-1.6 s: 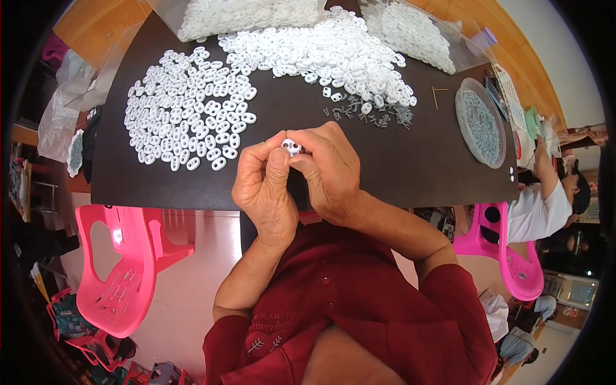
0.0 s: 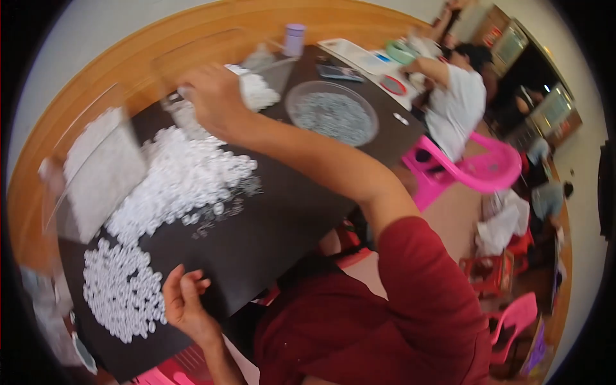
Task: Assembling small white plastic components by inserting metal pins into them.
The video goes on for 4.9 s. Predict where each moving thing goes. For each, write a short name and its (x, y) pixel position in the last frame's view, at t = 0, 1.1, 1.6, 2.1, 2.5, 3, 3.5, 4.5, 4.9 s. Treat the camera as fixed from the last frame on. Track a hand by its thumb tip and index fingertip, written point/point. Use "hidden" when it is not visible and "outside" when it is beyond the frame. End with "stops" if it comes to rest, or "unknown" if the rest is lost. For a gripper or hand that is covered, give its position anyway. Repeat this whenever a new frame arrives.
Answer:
small white plastic insert: (166, 243) (166, 243) (173, 256) (180, 268) (178, 276) (172, 280) (172, 283) (177, 288) (181, 288)
left hand: (183, 278)/(181, 267) (160, 239)/(163, 231) (182, 244)/(185, 243) (189, 262)/(189, 258) (189, 268)/(187, 263) (184, 267)/(186, 265) (187, 267)/(185, 264) (192, 274)/(195, 271) (196, 274)/(201, 271)
right hand: (186, 92)/(185, 87) (220, 191)/(212, 189) (214, 210)/(207, 209) (208, 221)/(203, 219) (191, 218)/(189, 218) (200, 257)/(197, 252) (199, 263)/(199, 261) (205, 263)/(204, 264) (203, 267)/(203, 269)

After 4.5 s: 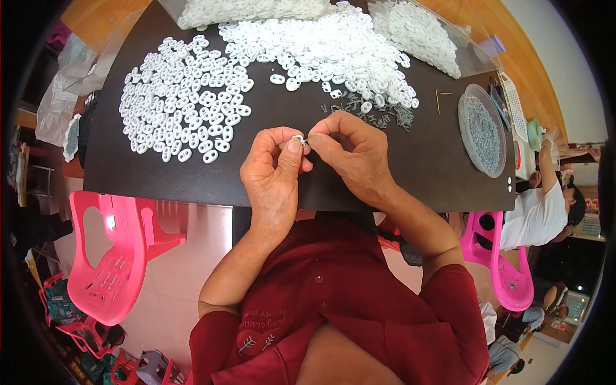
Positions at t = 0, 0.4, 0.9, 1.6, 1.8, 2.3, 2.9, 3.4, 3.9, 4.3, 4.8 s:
small gray metal pin: (306, 141) (305, 141) (304, 141) (299, 136) stops
left hand: (298, 138)/(300, 138) (299, 142)/(304, 143) (294, 139)/(299, 135) (297, 143)/(302, 141) (293, 137)/(297, 136) (285, 134)/(288, 123) (289, 132)/(292, 126) stops
right hand: (317, 140)/(314, 140) (311, 141)/(309, 143) (315, 140)/(312, 135) (311, 142)/(314, 142) (305, 138)/(310, 139) (336, 128)/(332, 122) (352, 97)/(349, 91) (338, 105)/(339, 101) (339, 97)/(340, 94) (343, 87)/(344, 85) (313, 82)/(310, 76)

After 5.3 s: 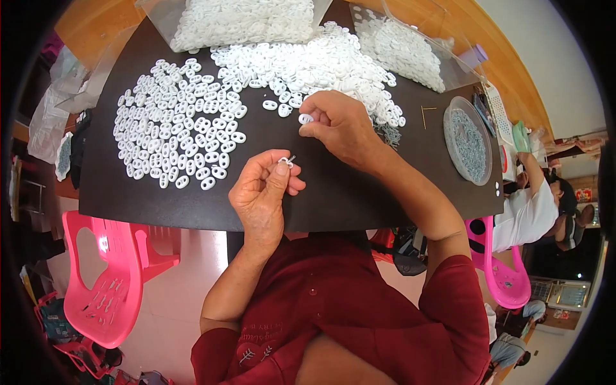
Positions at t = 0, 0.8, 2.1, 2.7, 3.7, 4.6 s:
small white plastic insert: (285, 163) (289, 165) (286, 165) (286, 164) (294, 168) (297, 170)
white oval two-hole plastic shell: (305, 118) (305, 143) (291, 149) (289, 157) (294, 160) (297, 162)
right hand: (307, 128)/(308, 113) (315, 143)/(307, 138) (301, 150)/(296, 140) (300, 158)/(294, 153) (299, 174)/(296, 152) (306, 176)/(302, 153)

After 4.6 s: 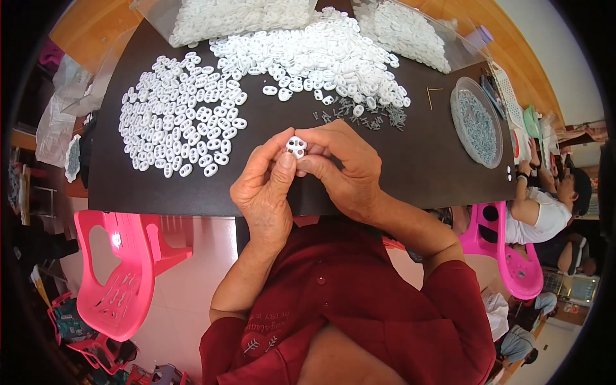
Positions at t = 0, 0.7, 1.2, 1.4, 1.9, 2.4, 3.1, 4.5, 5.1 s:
white oval two-hole plastic shell: (296, 143) (297, 147) (297, 149) (300, 152) (311, 162) (313, 162) (326, 156) (353, 132) (355, 135)
left hand: (289, 152)/(287, 132) (288, 153)/(286, 136) (286, 157)/(286, 139) (287, 161)/(288, 142) (298, 168)/(303, 151) (300, 164)/(304, 152) (316, 155)/(317, 142) (349, 130)/(338, 113) (350, 131)/(337, 111)
right hand: (307, 158)/(301, 135) (305, 159)/(302, 138) (303, 159)/(302, 139) (302, 162)/(304, 144) (313, 170)/(317, 151) (315, 167)/(318, 154) (336, 164)/(342, 151) (358, 150)/(372, 143) (360, 148)/(372, 146)

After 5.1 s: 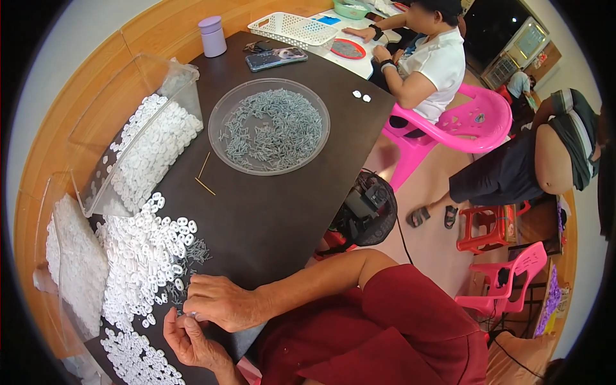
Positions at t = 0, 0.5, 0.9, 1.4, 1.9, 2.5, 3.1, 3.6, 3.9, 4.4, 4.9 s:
white oval two-hole plastic shell: (190, 316) (191, 314) (193, 311) (201, 295) (199, 272) (171, 237) (134, 221) (135, 244) (129, 247) (110, 225) hidden
left hand: (185, 318)/(170, 309) (185, 318)/(177, 307) (188, 312)/(185, 303) (198, 294)/(194, 288) (196, 269)/(190, 263) (165, 231)/(166, 229) (129, 222)/(131, 213) (125, 244)/(129, 237) (115, 243)/(129, 239) (102, 223)/(107, 215) (74, 159)/(70, 150)
right hand: (200, 320)/(201, 313) (202, 318)/(200, 309) (233, 257)/(228, 244) (247, 238)/(248, 231) (257, 243)/(251, 230) (261, 239)/(252, 231) (259, 231)/(252, 226) (260, 233)/(252, 232) (260, 231)/(252, 228) (261, 232)/(253, 231) (257, 237)/(251, 229)

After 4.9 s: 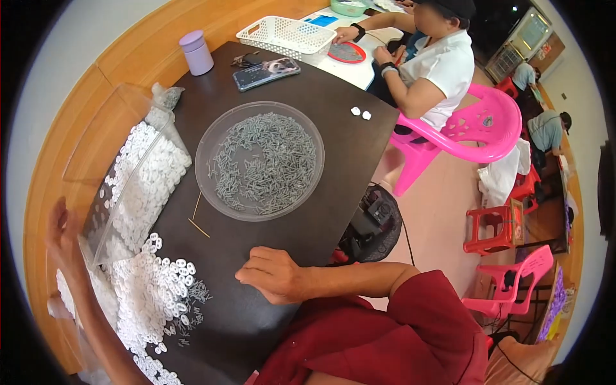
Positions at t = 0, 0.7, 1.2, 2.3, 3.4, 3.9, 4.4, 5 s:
small white plastic insert: hidden hidden hidden (173, 321) (189, 342) (198, 352) stops
left hand: (68, 211)/(63, 201) (164, 315)/(163, 310) (186, 352)/(185, 346) (211, 376)/(205, 372) (198, 368)/(194, 363) (197, 364)/(190, 362) (197, 369)/(194, 368) (192, 368)/(186, 361)
right hand: (252, 278)/(245, 276) (252, 285)/(245, 282) (255, 276)/(250, 275) (188, 307)/(186, 310) (175, 318)/(173, 315) (197, 358)/(193, 356) (199, 328)/(194, 326) (196, 322)/(196, 325)

